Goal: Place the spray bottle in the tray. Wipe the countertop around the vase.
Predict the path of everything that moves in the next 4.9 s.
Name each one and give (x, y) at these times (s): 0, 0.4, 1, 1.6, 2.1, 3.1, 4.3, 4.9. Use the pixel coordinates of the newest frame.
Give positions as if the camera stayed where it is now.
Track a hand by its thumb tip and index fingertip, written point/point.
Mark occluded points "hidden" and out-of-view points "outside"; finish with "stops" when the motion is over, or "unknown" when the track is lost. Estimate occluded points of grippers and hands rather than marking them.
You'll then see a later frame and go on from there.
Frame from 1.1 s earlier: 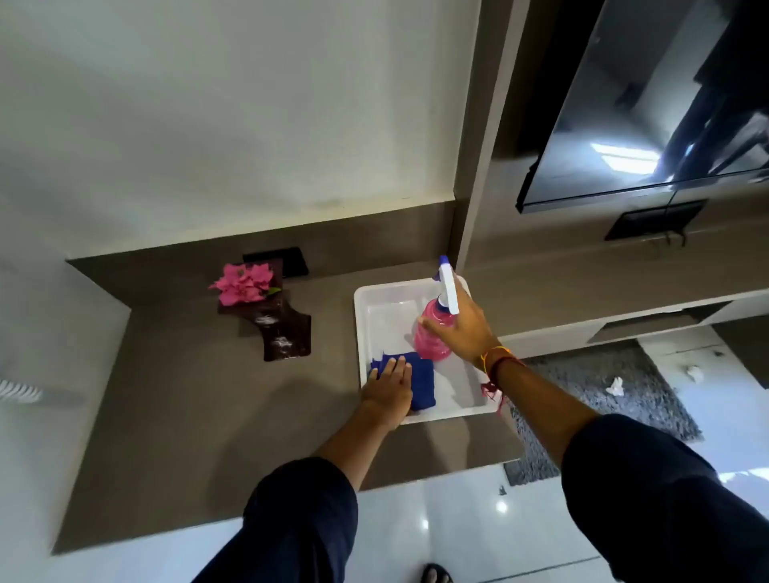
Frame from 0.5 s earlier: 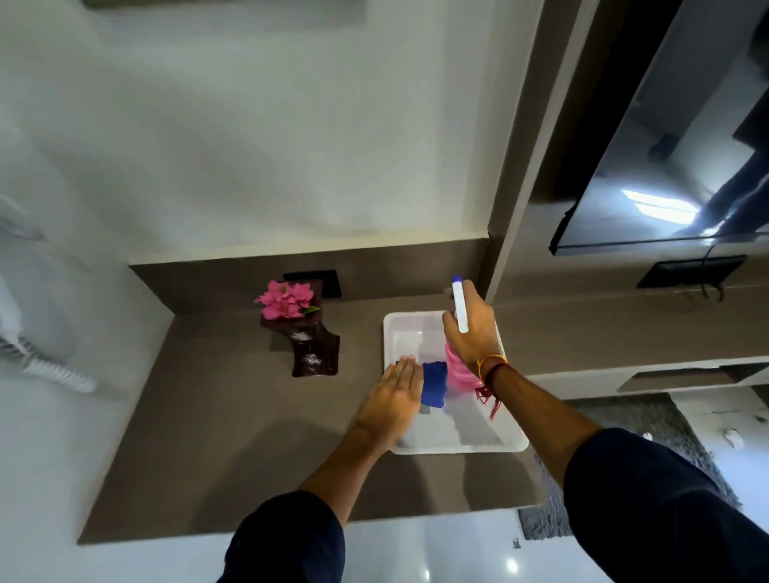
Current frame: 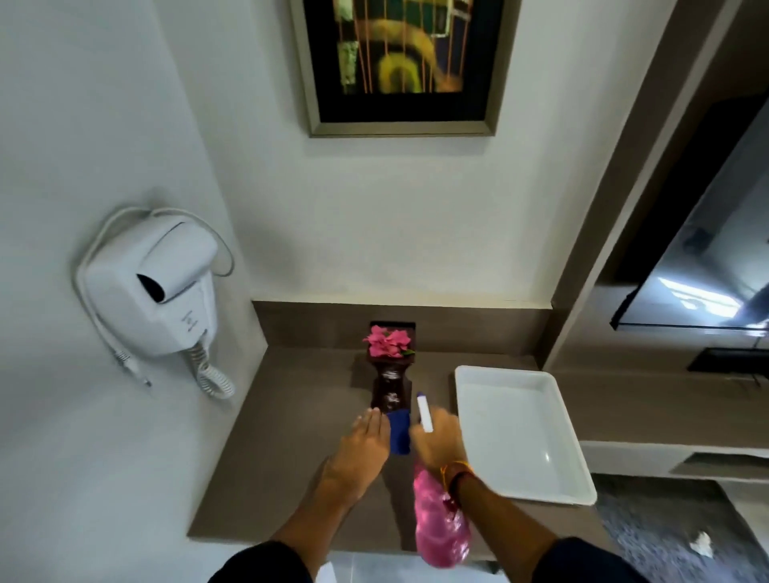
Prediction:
pink spray bottle: (437, 502) (410, 519) (525, 433) (521, 429) (529, 433) stops
blue cloth: (396, 430) (370, 453) (442, 435) (451, 427) (433, 422) (352, 380) (377, 399) (375, 423)
left hand: (372, 449)/(378, 412) (345, 479)/(353, 442) (405, 489)/(417, 446) (420, 476)/(426, 439) (408, 444)/(411, 406) (369, 392)/(343, 382) (386, 406)/(367, 393) (378, 433)/(384, 409)
right hand: (416, 429)/(417, 430) (385, 439)/(384, 440) (523, 380)/(532, 368) (515, 419)/(541, 364) (438, 375)/(446, 323) (403, 367)/(415, 335) (401, 364)/(412, 341) (403, 367)/(411, 343)

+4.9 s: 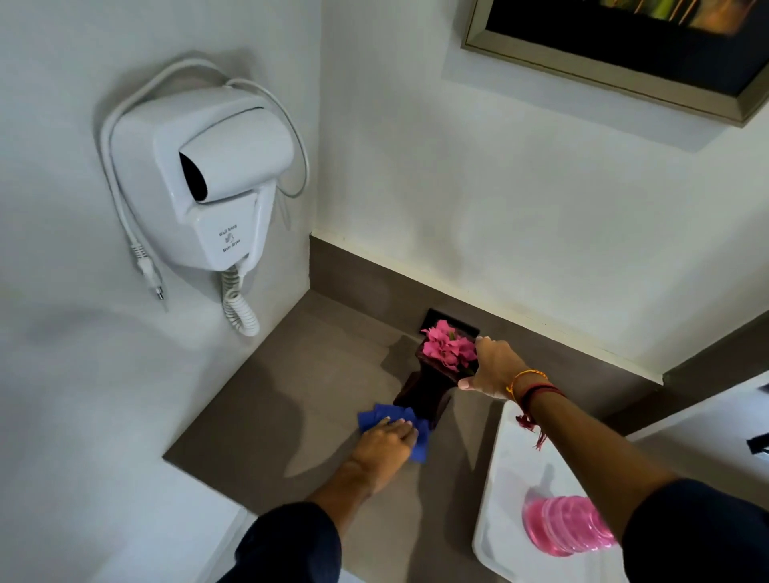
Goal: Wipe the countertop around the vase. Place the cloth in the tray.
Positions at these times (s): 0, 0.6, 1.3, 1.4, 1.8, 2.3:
blue cloth: (395, 427) (390, 388) (432, 439) (433, 439) (466, 450) (523, 521)
left hand: (394, 439)/(410, 415) (386, 406)/(401, 375) (443, 486)/(446, 450) (434, 472)/(449, 440) (456, 459)/(466, 436) (505, 555)/(524, 526)
right hand: (457, 385)/(475, 359) (460, 387)/(476, 348) (459, 383)/(479, 343) (459, 384)/(479, 344) (508, 440)/(510, 476) (549, 562)/(540, 570)

